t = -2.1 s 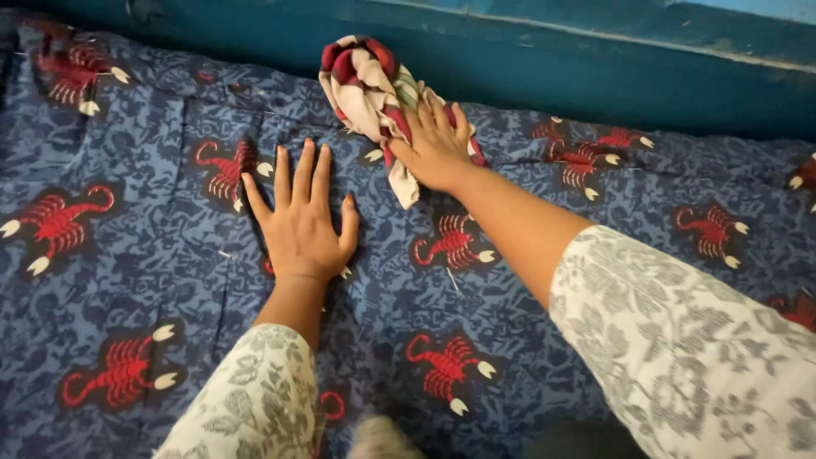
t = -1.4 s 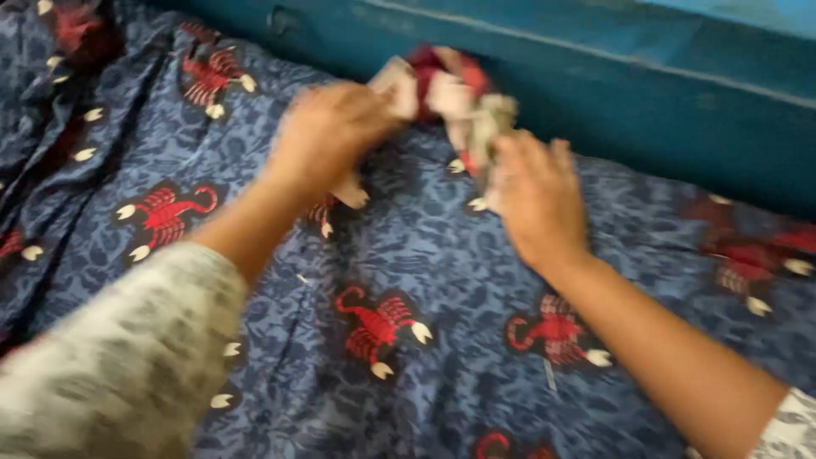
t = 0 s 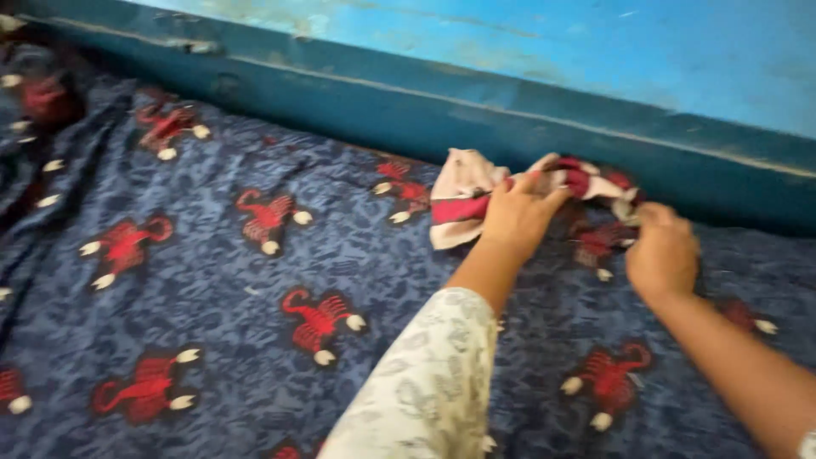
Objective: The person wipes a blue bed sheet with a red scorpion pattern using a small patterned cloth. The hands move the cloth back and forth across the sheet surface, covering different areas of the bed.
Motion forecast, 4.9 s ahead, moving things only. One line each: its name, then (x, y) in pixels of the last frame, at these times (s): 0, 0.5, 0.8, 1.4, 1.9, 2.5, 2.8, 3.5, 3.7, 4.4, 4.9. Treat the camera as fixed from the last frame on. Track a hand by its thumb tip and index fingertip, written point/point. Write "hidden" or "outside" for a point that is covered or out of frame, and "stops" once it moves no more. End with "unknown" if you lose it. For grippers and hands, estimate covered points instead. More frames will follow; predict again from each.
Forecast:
small cream and red patterned cloth: (546, 181) (281, 109) (299, 130) (537, 252) (525, 237) outside outside (467, 205) (420, 205) outside outside
left hand: (536, 203)/(550, 188) (265, 124)/(285, 118) (288, 143)/(292, 122) (506, 314)/(528, 278) (499, 272)/(518, 243) outside outside (422, 227)/(440, 215) (377, 232)/(393, 212) outside outside
right hand: (635, 228)/(627, 208) (357, 154)/(340, 133) (391, 172)/(366, 149) (627, 299)/(612, 266) (598, 285)/(585, 279) outside outside (514, 242)/(505, 232) (473, 243)/(461, 224) outside outside

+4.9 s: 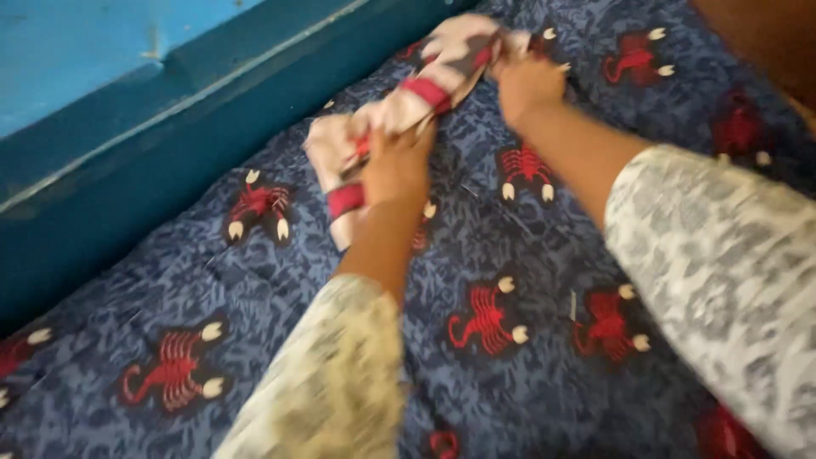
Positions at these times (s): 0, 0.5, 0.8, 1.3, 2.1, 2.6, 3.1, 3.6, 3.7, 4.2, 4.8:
small cream and red patterned cloth: (418, 97) (23, 426) outside (349, 227) (239, 307) (166, 354) (239, 272) (810, 237) outside outside outside
left hand: (408, 161)/(428, 123) outside outside (335, 291)/(340, 258) (192, 418)/(233, 366) outside/(140, 409) (234, 329)/(225, 319) (748, 259)/(748, 247) (768, 278)/(769, 263) outside (609, 148)/(630, 123)
right hand: (502, 78)/(496, 65) (173, 388)/(158, 347) outside (480, 233)/(464, 222) (341, 302)/(339, 264) (292, 341)/(275, 312) (365, 288)/(346, 287) outside outside outside (756, 178)/(758, 165)

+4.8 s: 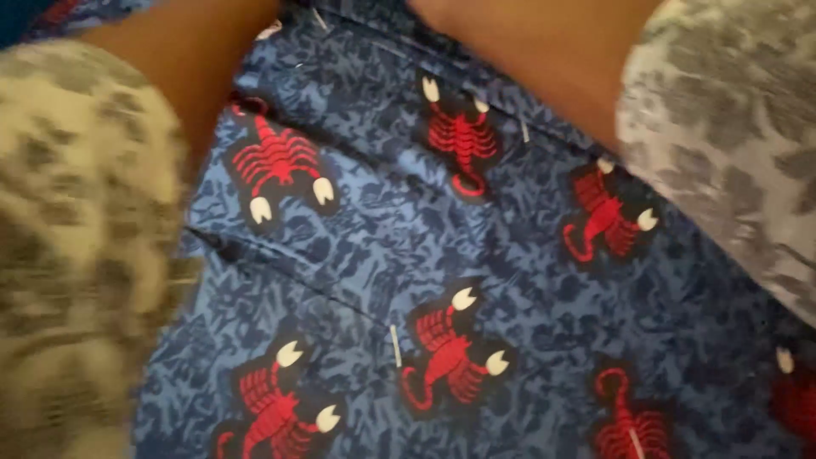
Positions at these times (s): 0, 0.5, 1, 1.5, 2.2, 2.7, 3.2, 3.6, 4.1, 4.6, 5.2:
small cream and red patterned cloth: (705, 116) (643, 87) outside outside (188, 263) (121, 439) (714, 272) (779, 304) (283, 354) outside (695, 252)
left hand: (416, 76)/(429, 35) (593, 175)/(630, 96) outside (797, 313)/outside (145, 387)/(179, 328) outside (700, 340)/(714, 308) (745, 367)/(786, 352) outside outside (682, 331)/(687, 274)
right hand: (587, 61)/(587, 44) (802, 148)/(781, 105) outside outside (317, 244)/(322, 203) (269, 432)/(237, 431) outside/(783, 287) outside/(800, 329) (385, 372)/(397, 331) outside outside/(769, 292)

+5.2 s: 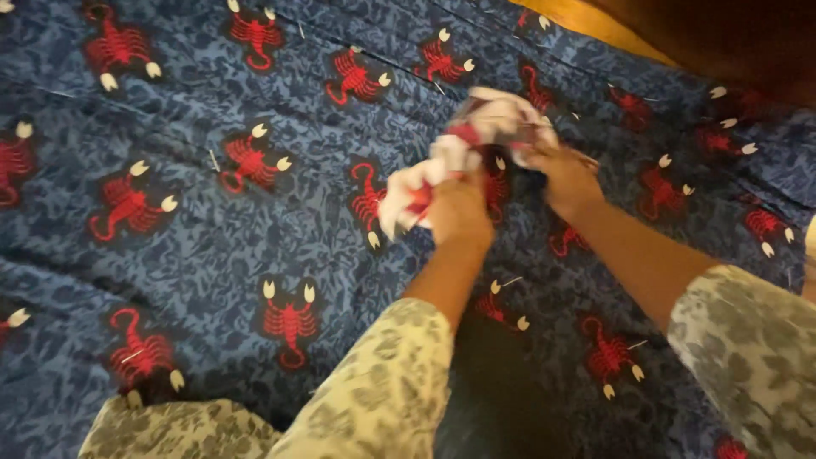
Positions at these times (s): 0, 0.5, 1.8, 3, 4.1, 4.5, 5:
small cream and red patterned cloth: (465, 143) (382, 126) (586, 209) (397, 55) (534, 136) (427, 19) (732, 110)
left hand: (469, 204)/(461, 159) (335, 177)/(346, 164) (550, 248)/(555, 227) (370, 97)/(350, 69) (451, 160)/(484, 139) (389, 82)/(361, 43) (669, 139)/(694, 106)
right hand: (547, 183)/(512, 164) (432, 212)/(433, 178) (639, 277)/(613, 247) (488, 109)/(454, 89) (582, 201)/(570, 180) (512, 81)/(485, 67) (734, 158)/(757, 127)

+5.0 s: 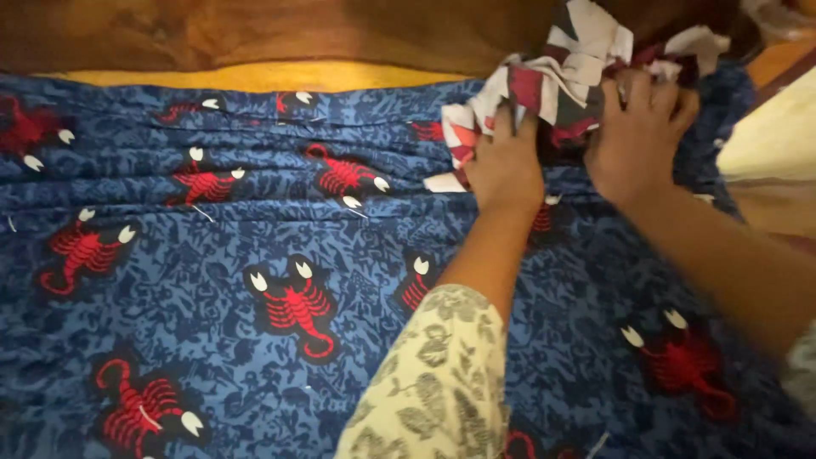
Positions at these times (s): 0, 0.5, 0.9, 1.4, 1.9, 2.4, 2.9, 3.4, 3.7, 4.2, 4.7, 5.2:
small cream and red patterned cloth: (555, 92) (368, 152) (148, 128) outside outside outside outside outside outside outside outside outside
left hand: (512, 147)/(515, 104) (319, 212)/(342, 193) (94, 194)/(106, 166) outside outside outside outside outside outside outside outside outside
right hand: (592, 135)/(591, 97) (410, 195)/(441, 152) (172, 175)/(228, 134) outside outside outside outside outside outside outside outside outside

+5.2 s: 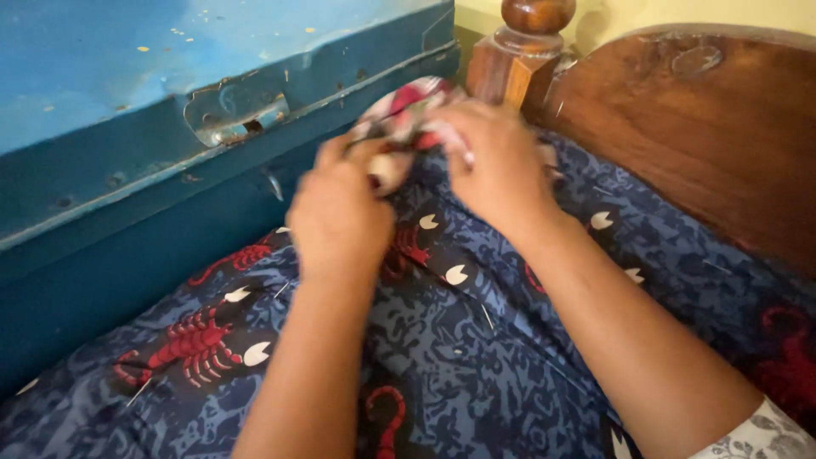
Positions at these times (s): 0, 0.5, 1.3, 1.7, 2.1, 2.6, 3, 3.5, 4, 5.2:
small cream and red patterned cloth: (408, 121) (374, 176) (310, 258) (472, 117) (337, 218) (445, 119) (265, 246) (413, 168) (261, 276) (169, 301)
left hand: (383, 192)/(383, 132) (429, 228)/(404, 222) (275, 300)/(268, 297) (444, 200)/(483, 150) (328, 236)/(287, 212) (414, 169)/(424, 123) (210, 262)/(210, 250) (362, 262)/(374, 227) (190, 363)/(190, 305) (25, 440)/(47, 391)
right hand: (444, 141)/(429, 101) (427, 226)/(388, 190) (380, 269)/(334, 258) (513, 146)/(502, 125) (392, 241)/(354, 227) (502, 134)/(470, 113) (404, 259)/(329, 238) (507, 141)/(477, 135) (377, 264)/(314, 264) (336, 241)/(278, 253)

